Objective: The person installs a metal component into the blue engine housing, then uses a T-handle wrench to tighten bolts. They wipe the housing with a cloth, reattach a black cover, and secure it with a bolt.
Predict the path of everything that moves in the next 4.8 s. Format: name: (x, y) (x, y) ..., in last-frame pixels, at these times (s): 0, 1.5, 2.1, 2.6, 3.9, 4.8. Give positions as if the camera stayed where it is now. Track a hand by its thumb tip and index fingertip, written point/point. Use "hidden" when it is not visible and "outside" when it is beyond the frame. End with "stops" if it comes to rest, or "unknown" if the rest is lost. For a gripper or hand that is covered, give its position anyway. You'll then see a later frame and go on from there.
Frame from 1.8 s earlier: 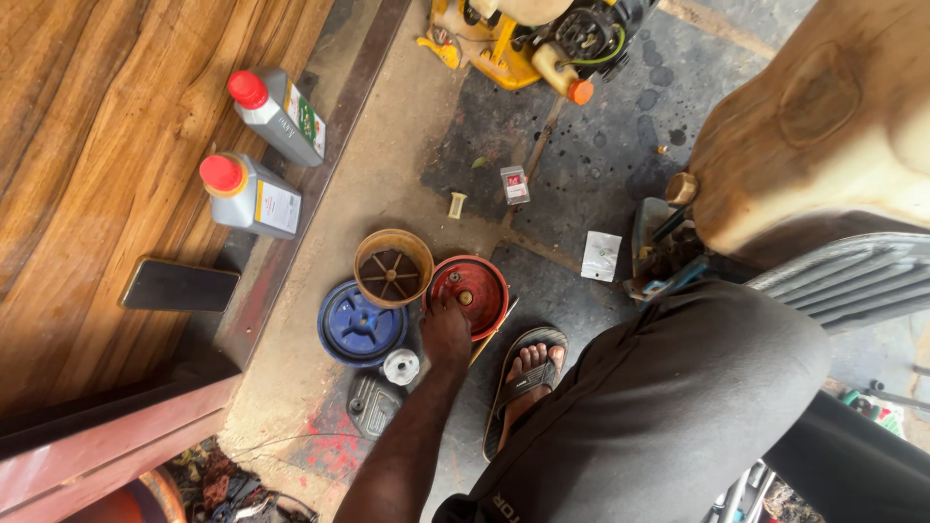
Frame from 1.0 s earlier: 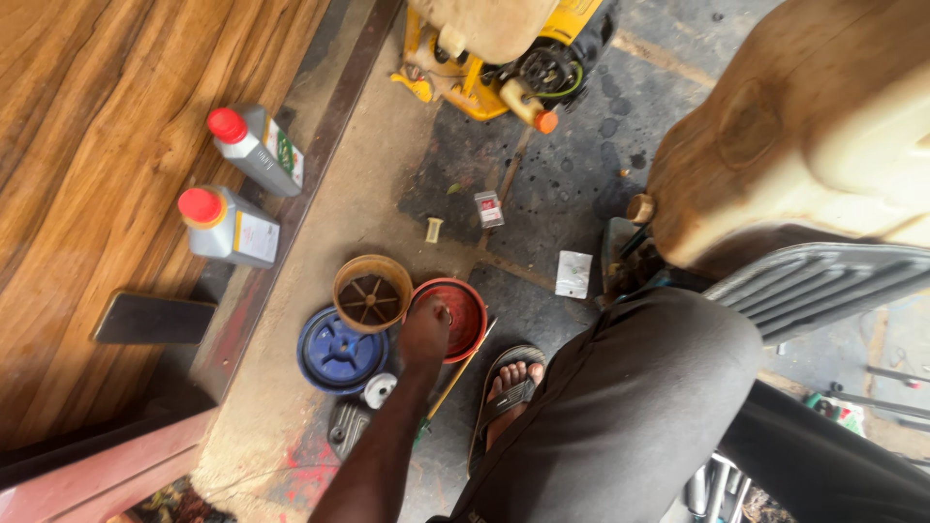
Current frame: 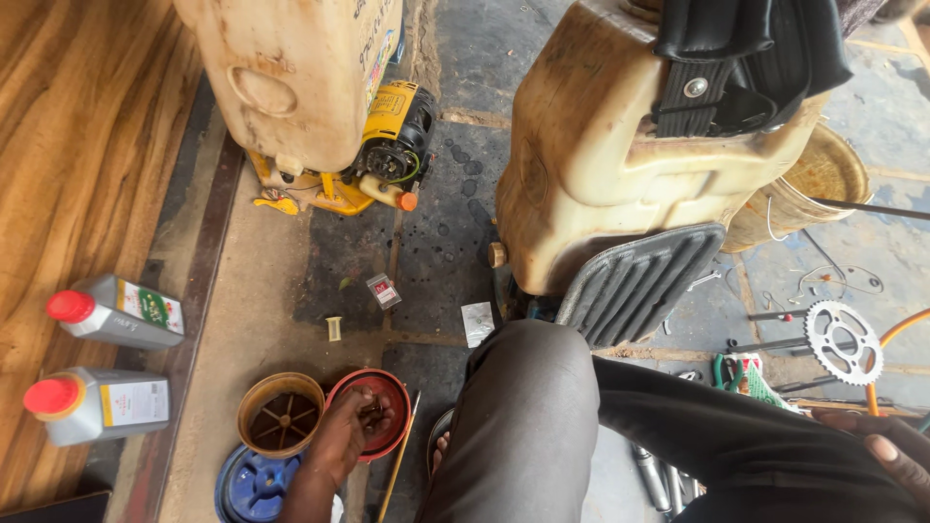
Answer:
bunch of small metal bolts and washers: (372, 417) (596, 386) (572, 376) (586, 374) (576, 386) hidden
small metal bolt with washer: hidden hidden hidden (605, 386) hidden (580, 395)
left hand: (369, 394)/(375, 394) (578, 333)/(609, 352) (558, 333)/(598, 354) (564, 345)/(587, 343) (552, 347)/(577, 342) (570, 351)/(566, 362)
right hand: (865, 431)/(827, 418) (624, 384)/(621, 365) (584, 415)/(579, 387) (618, 402)/(607, 379) (586, 414)/(585, 363) (594, 405)/(588, 388)

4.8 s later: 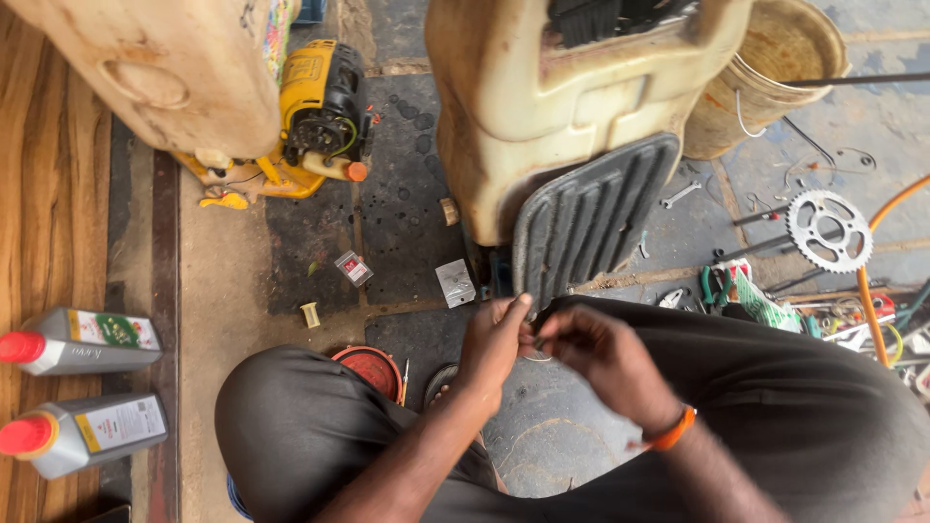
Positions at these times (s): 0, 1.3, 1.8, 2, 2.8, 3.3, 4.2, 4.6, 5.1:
small metal bolt with washer: (536, 341) (536, 269) (534, 266) (533, 266) (528, 266) (527, 267) hidden hidden hidden
left hand: (526, 298)/(528, 309) (525, 275)/(493, 261) stops
right hand: (551, 349)/(545, 333) (536, 269)/(537, 260) (536, 268)/(539, 259) (535, 268)/(538, 261) (532, 265)/(539, 263) (530, 264)/(539, 265) (533, 256)/(542, 273) stops

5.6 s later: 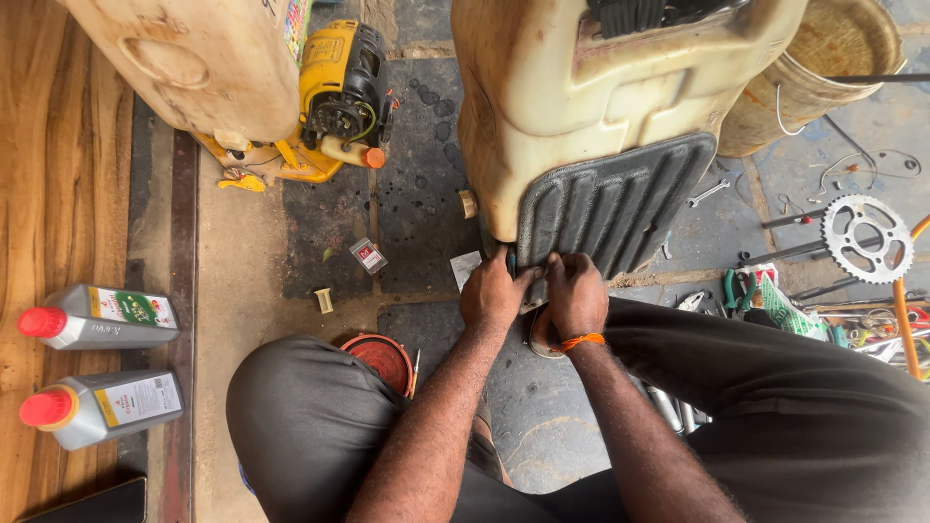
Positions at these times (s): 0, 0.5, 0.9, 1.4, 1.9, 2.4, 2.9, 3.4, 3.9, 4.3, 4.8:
bunch of small metal bolts and washers: hidden (501, 288) (513, 294) (530, 301) (527, 302) (529, 304) hidden hidden hidden hidden hidden
left hand: (536, 273)/(506, 253) (479, 264)/(495, 266) (499, 279)/(516, 279) (517, 293)/(527, 290) (516, 296)/(523, 282) (521, 293)/(526, 289) (521, 287)/(528, 291) (526, 288)/(534, 301) (525, 306)/(528, 315) (519, 314)/(524, 313) (523, 308)/(531, 310)
right hand: (553, 254)/(560, 265) (538, 289)/(540, 282) (511, 310)/(515, 296) (544, 301)/(544, 295) (539, 308)/(539, 300) (538, 309)/(535, 301) (537, 306)/(538, 298) (539, 303)/(542, 289) (541, 317)/(540, 309) (537, 315)/(537, 309) (536, 311)/(536, 305)

